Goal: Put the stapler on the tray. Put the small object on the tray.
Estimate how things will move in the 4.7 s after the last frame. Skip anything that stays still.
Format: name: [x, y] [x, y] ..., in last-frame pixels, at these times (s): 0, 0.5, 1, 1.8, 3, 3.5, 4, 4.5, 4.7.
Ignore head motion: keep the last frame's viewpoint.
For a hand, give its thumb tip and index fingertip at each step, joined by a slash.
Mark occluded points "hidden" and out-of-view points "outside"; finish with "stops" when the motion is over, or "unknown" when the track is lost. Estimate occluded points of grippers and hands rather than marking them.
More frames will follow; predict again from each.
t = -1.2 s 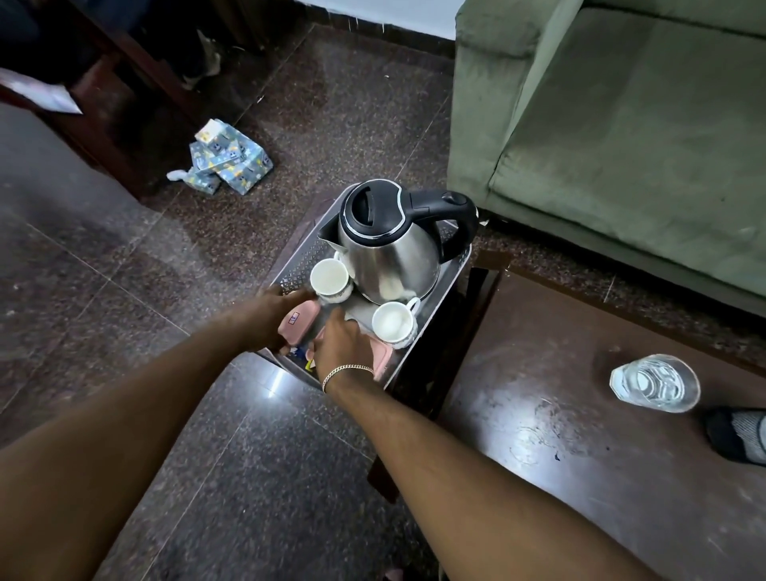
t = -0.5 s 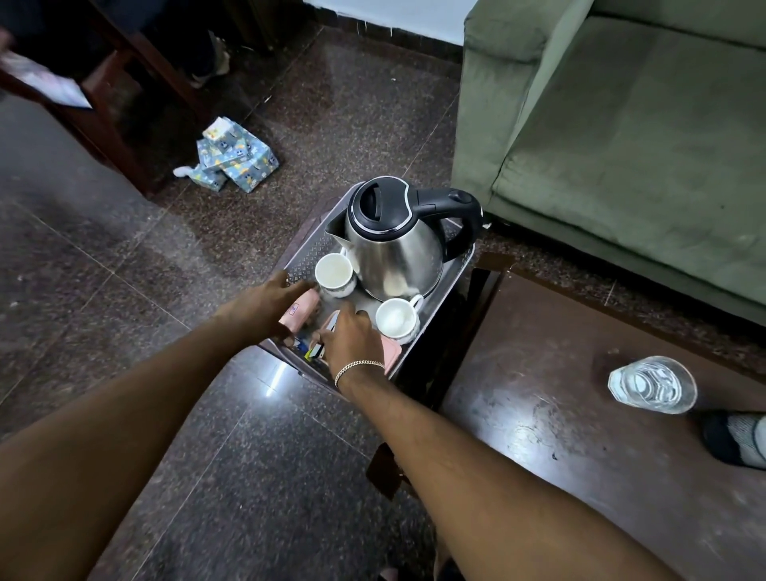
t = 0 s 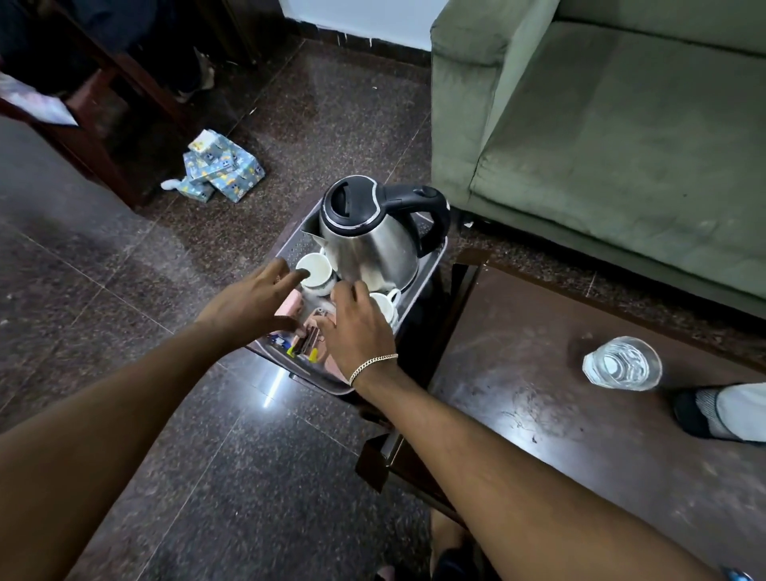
blue stapler: hidden outside outside outside [363, 340] [352, 346] [348, 351] stops
small round cream object: hidden hidden outside [674, 579] [319, 331] [318, 336] [326, 340] [335, 344] [335, 344]
left hand: [296, 331]/[303, 272] [440, 369]/[429, 293] [654, 504]/[638, 408] [659, 575]/[652, 557] [312, 340]/[319, 327] [316, 339]/[319, 328] [355, 355]/[352, 326] [565, 459]/[558, 384] [635, 507]/[632, 425]
right hand: [315, 322]/[335, 296] [459, 368]/[490, 325] [672, 484]/[698, 453] outside [359, 351]/[375, 327] [347, 357]/[360, 343] [385, 364]/[405, 350] [599, 450]/[623, 437] [675, 516]/[698, 504]

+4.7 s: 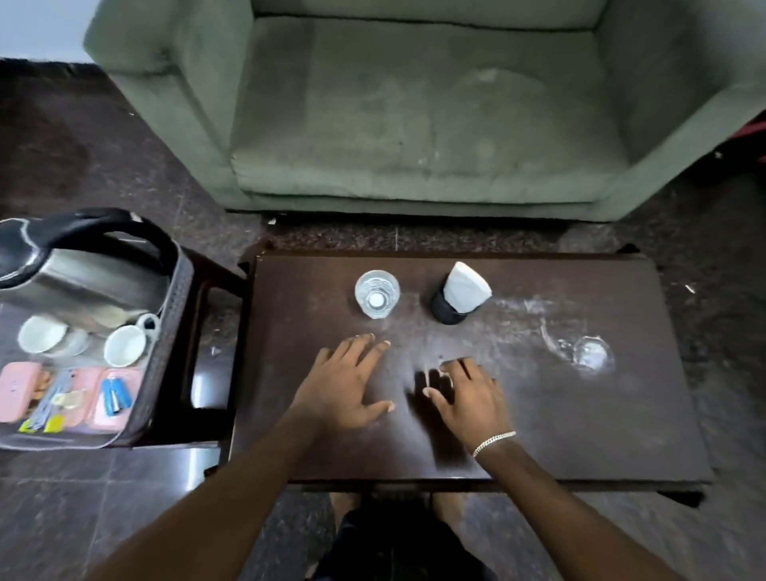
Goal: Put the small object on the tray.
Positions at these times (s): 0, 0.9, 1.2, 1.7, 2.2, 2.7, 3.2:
small purple object: [480, 430] [464, 417] [368, 374] [148, 369] [124, 376] [114, 380] [115, 383]
left hand: [393, 402]/[382, 340] [409, 418]/[398, 357] [333, 395]/[314, 332] [118, 415]/[80, 364] [119, 421]/[117, 401] [118, 422]/[108, 402] [99, 419]/[87, 404]
right hand: [429, 392]/[444, 375] [466, 417]/[465, 415] [372, 378]/[371, 376] [150, 371]/[146, 370] [120, 377]/[121, 369] [117, 383]/[113, 373] [112, 389]/[106, 369]

